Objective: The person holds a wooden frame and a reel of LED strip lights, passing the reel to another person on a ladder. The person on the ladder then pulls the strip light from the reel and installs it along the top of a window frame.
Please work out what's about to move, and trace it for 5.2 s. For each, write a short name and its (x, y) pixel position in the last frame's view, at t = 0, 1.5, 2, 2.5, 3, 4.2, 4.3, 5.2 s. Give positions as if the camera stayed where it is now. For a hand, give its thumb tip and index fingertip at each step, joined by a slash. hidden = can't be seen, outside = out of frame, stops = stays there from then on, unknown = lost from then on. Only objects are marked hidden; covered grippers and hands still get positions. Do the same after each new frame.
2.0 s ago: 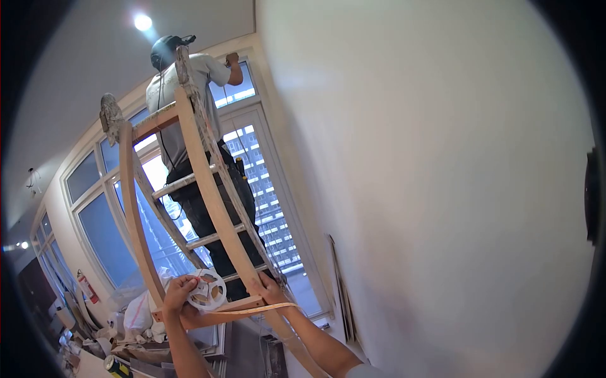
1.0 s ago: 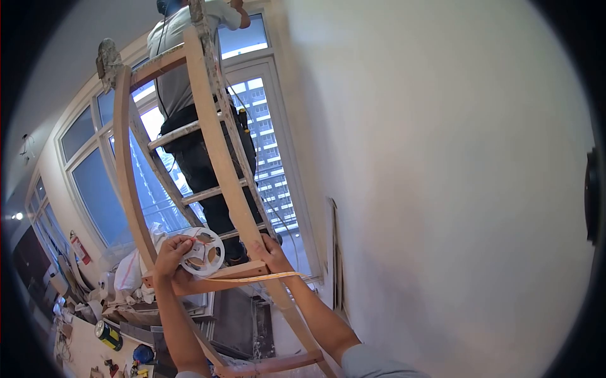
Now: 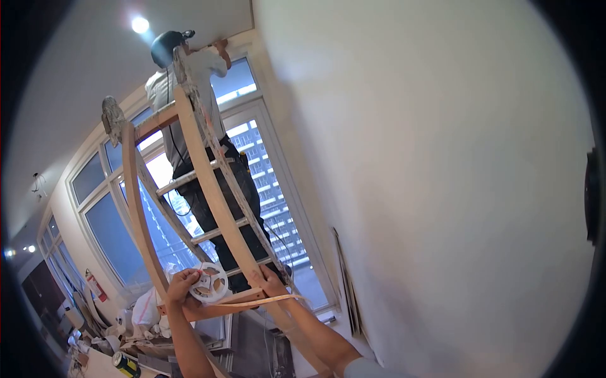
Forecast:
right hand: (251, 273)/(250, 270) (252, 271)/(250, 269) (254, 272)/(252, 271) (281, 265)/(277, 268) (266, 261)/(257, 268) (262, 262)/(251, 273) stops

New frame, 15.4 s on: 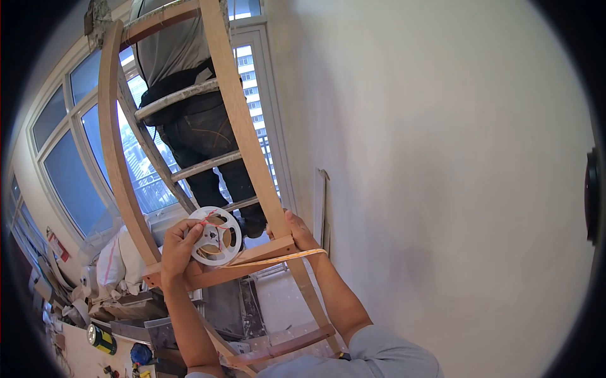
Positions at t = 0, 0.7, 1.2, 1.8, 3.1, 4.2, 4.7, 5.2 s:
white reel of LED strip: (214, 236) (214, 236) (214, 236) (213, 236) (209, 235) (208, 239) (228, 240) (224, 242)
left hand: (200, 226)/(205, 227) (200, 226)/(205, 227) (200, 226)/(205, 227) (200, 227)/(205, 227) (200, 226)/(204, 226) (202, 233)/(207, 228) (218, 226)/(220, 220) (216, 232)/(218, 228)
right hand: (289, 210)/(271, 218) (288, 212)/(271, 217) (288, 211)/(271, 219) (289, 211)/(271, 220) (295, 207)/(272, 215) (295, 208)/(280, 208) (264, 224)/(263, 218) (238, 253)/(241, 247)

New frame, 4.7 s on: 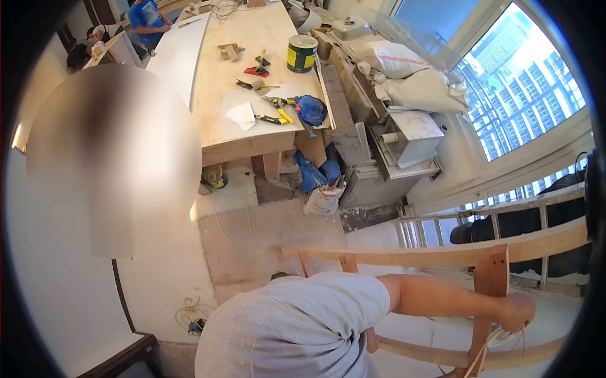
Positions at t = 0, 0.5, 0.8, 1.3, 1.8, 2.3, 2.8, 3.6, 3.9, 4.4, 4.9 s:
white reel of LED strip: (502, 333) (503, 334) (503, 335) (506, 333) (512, 328) (511, 331) (511, 332) (513, 332) (513, 329) (513, 331) (516, 334)
right hand: (497, 347)/(499, 334) (485, 324)/(485, 314) (473, 311)/(473, 303) (473, 315)/(473, 307) (485, 361)/(488, 353) (488, 363)/(489, 350) (489, 361)/(490, 347) (490, 359)/(491, 346) (490, 362)/(491, 347) (492, 363)/(490, 347) (428, 365)/(434, 359)

